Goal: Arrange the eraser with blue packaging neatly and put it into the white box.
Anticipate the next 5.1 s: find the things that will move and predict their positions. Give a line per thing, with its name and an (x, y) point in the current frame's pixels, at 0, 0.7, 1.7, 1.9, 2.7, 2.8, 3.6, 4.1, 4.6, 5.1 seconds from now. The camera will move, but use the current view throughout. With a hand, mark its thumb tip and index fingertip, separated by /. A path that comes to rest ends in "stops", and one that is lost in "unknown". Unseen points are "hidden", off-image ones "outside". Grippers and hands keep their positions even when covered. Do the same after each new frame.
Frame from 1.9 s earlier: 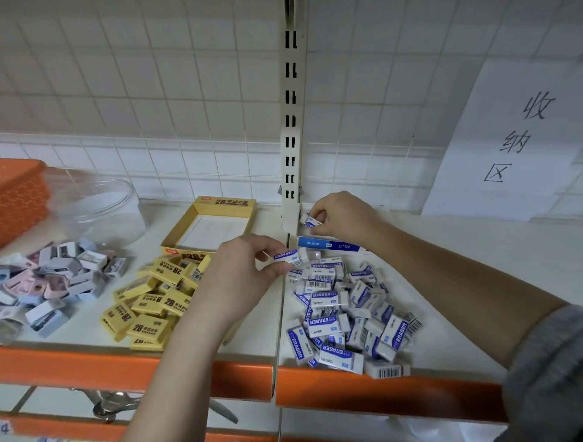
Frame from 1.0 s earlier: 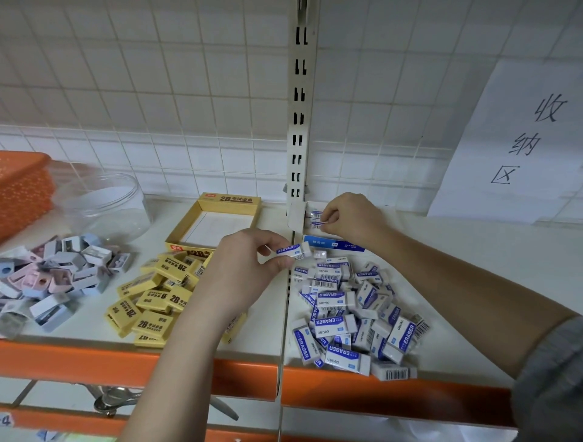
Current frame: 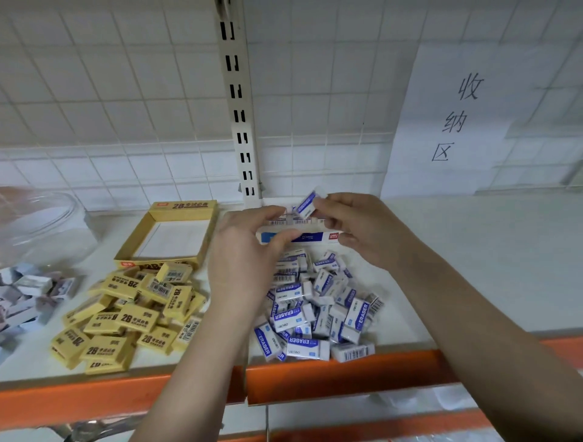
white eraser in blue sleeve: (308, 204) (325, 215) stops
white eraser in blue sleeve: (275, 250) (274, 251) (272, 240) (277, 230) (301, 209) (304, 210) (301, 215) stops
white eraser in blue sleeve: (326, 263) (326, 263) (326, 263) (326, 263) (326, 263) (326, 263) (326, 263) (327, 261) (338, 229) (283, 199)
left hand: (297, 225)/(280, 204) (281, 243)/(276, 231) (275, 238)/(279, 230) (271, 225)/(274, 215) (302, 212)/(297, 203) (304, 213)/(298, 203) (296, 215)/(295, 205) (277, 224)/(285, 220) (291, 261)/(289, 250) (283, 256)/(282, 243)
right hand: (311, 203)/(309, 213) (320, 204)/(319, 207) (333, 210)/(330, 207) (327, 219)/(327, 220) (339, 236)/(337, 240) (339, 238)/(335, 242) (337, 253)/(331, 247) (332, 270)/(329, 260) (344, 227)/(343, 224) (281, 198)/(279, 184)

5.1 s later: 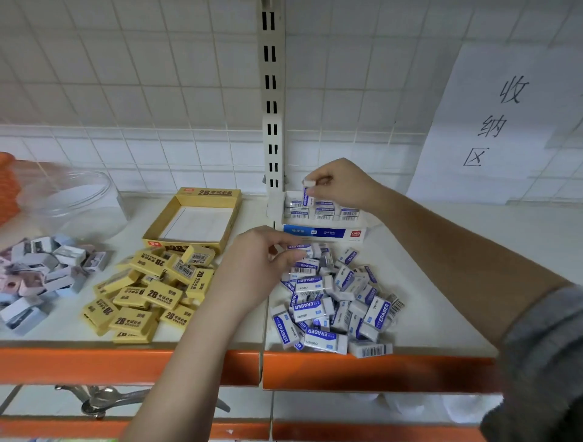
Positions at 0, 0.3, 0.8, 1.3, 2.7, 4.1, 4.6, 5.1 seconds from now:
white eraser in blue sleeve: (308, 193) (297, 197) (299, 207) (300, 208) (300, 212) stops
white eraser in blue sleeve: (302, 250) (289, 251) (282, 252) (285, 251) (351, 199) (346, 218) (346, 216) (351, 222)
white eraser in blue sleeve: hidden hidden hidden hidden (306, 271) (305, 268) (301, 242) (301, 213)
left hand: (306, 248)/(305, 236) (292, 250)/(292, 237) (283, 251)/(282, 241) (287, 249)/(284, 238) (322, 259)/(321, 248) (303, 266)/(312, 255) (291, 238)/(299, 234) (298, 209)/(298, 205)
right hand: (306, 192)/(305, 178) (294, 199)/(289, 191) (298, 215)/(296, 201) (300, 209)/(298, 201) (350, 193)/(346, 187) (347, 221)/(347, 215) (346, 217)/(345, 213) (356, 229)/(352, 231)

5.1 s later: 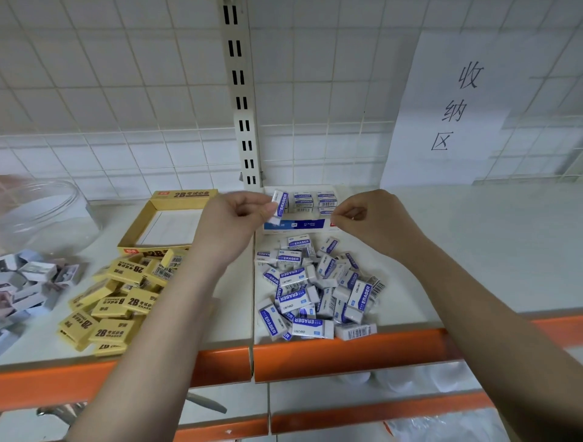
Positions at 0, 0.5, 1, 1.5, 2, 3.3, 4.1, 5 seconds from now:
white eraser in blue sleeve: (279, 206) (301, 212) stops
white eraser in blue sleeve: hidden (352, 260) (352, 260) (352, 260) (352, 260) (346, 239) (336, 218) (328, 206)
white eraser in blue sleeve: (297, 276) (297, 276) (297, 276) (297, 276) (297, 276) (292, 284) (288, 255) (280, 241)
left hand: (276, 203)/(276, 199) (303, 206)/(303, 206) (299, 213)/(296, 207) (295, 217)/(295, 210) (298, 214)/(294, 211) (299, 272)/(302, 262) (291, 262)/(292, 246) (282, 247)/(284, 232)
right hand: (334, 218)/(331, 220) (358, 235)/(353, 240) (356, 240)/(351, 242) (356, 246)/(351, 247) (358, 252)/(354, 251) (346, 236)/(344, 210) (336, 228)/(341, 211) (327, 208)/(331, 197)

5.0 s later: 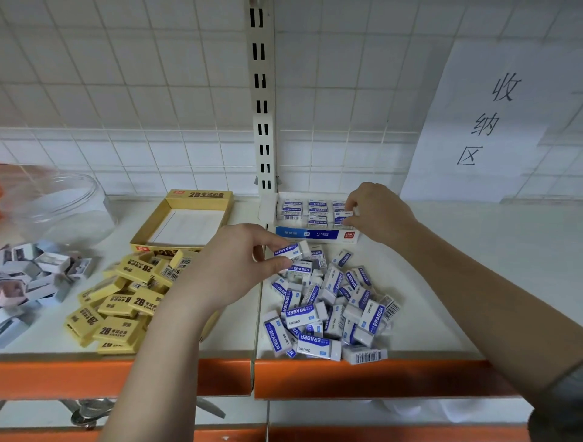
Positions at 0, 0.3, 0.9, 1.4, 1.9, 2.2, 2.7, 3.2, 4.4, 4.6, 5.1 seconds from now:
white eraser in blue sleeve: (291, 251) (290, 245) (288, 230) (303, 195) (316, 206) (308, 213) (312, 219) (314, 221) hidden hidden hidden
white eraser in blue sleeve: (390, 308) (390, 308) (390, 308) (390, 308) (390, 308) (390, 308) (390, 308) (390, 308) (396, 302) (398, 296) (396, 254)
left hand: (293, 258)/(296, 241) (290, 254)/(293, 240) (288, 234)/(297, 216) (308, 195)/(301, 193) (318, 211)/(318, 196) (320, 200)/(305, 192) (313, 206)/(309, 211) (313, 222)/(311, 209) (325, 240)/(331, 233) (323, 255)/(331, 248) (333, 307)/(332, 288)
right hand: (342, 219)/(347, 207) (339, 219)/(338, 204) (343, 216)/(344, 209) (368, 209)/(366, 214) (385, 224)/(380, 229) (383, 223)/(377, 229) (381, 223)/(376, 230) (384, 231)/(381, 241) (392, 312)/(388, 295) (393, 294)/(391, 291) (401, 255)/(398, 244)

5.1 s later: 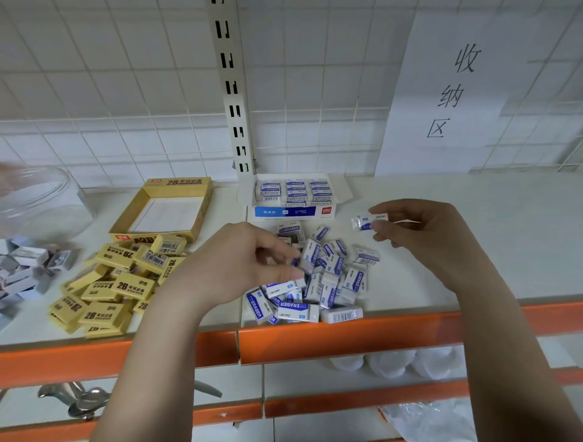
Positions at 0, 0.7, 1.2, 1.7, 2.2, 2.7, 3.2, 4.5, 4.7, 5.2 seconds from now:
white eraser in blue sleeve: (369, 222) (313, 184) (272, 198) (271, 201) (270, 202) hidden hidden hidden hidden hidden
white eraser in blue sleeve: (284, 285) (270, 243) (248, 237) (248, 234) (243, 222) (254, 198) (274, 189) hidden hidden hidden
white eraser in blue sleeve: (365, 255) (365, 255) (365, 255) (365, 255) (365, 255) (365, 255) (365, 255) (361, 250) (357, 254) (363, 204)
left hand: (309, 273)/(308, 256) (281, 248)/(277, 242) (255, 239)/(255, 235) (256, 234)/(254, 227) (248, 226)/(249, 208) (258, 198)/(261, 162) (273, 170)/(261, 180) (277, 191)/(280, 189) (284, 195)/(288, 194) (298, 225)/(298, 212)
right hand: (373, 223)/(369, 212) (310, 196)/(318, 183) (268, 205)/(273, 193) (270, 202)/(271, 197) (276, 198)/(271, 197) (309, 189)/(306, 191) (346, 196)/(343, 201) (348, 264)/(346, 244) (349, 263)/(349, 249) (358, 206)/(358, 201)

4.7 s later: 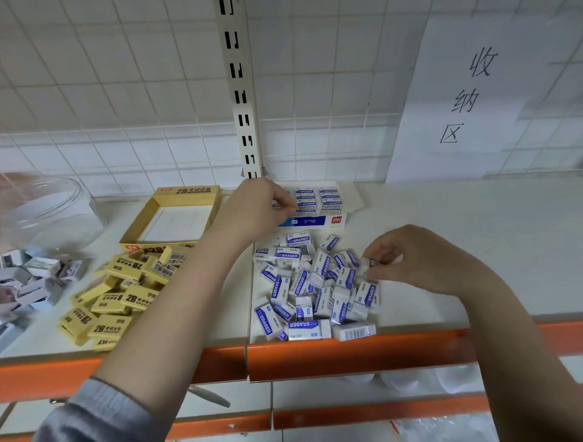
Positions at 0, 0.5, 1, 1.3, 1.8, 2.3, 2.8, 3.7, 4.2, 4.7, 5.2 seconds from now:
white eraser in blue sleeve: (368, 266) (374, 215) (365, 221) (332, 182) (327, 210) (328, 210) stops
white eraser in blue sleeve: (299, 240) (301, 238) (290, 229) (278, 223) (271, 220) (269, 207) (303, 210) (288, 209) (279, 212) stops
white eraser in blue sleeve: hidden hidden hidden hidden (351, 259) (351, 259) (351, 259) (351, 259) (351, 259) (349, 257) (364, 247)
left hand: (293, 205)/(296, 204) (307, 235)/(307, 222) (302, 226)/(296, 211) (289, 219)/(286, 206) (280, 217)/(279, 205) (280, 204)/(279, 193) (308, 213)/(305, 207) (290, 215)/(298, 210) (282, 202)/(293, 195) (282, 226)/(286, 222) (286, 253)/(288, 233)
right hand: (360, 275)/(360, 261) (368, 217)/(369, 211) (357, 229)/(354, 210) (332, 193)/(331, 176) (333, 208)/(328, 207) (332, 205)/(341, 197) (364, 212)/(364, 215) (360, 232)/(362, 231) (360, 260)/(340, 249) (343, 259)/(335, 252) (361, 234)/(349, 217)

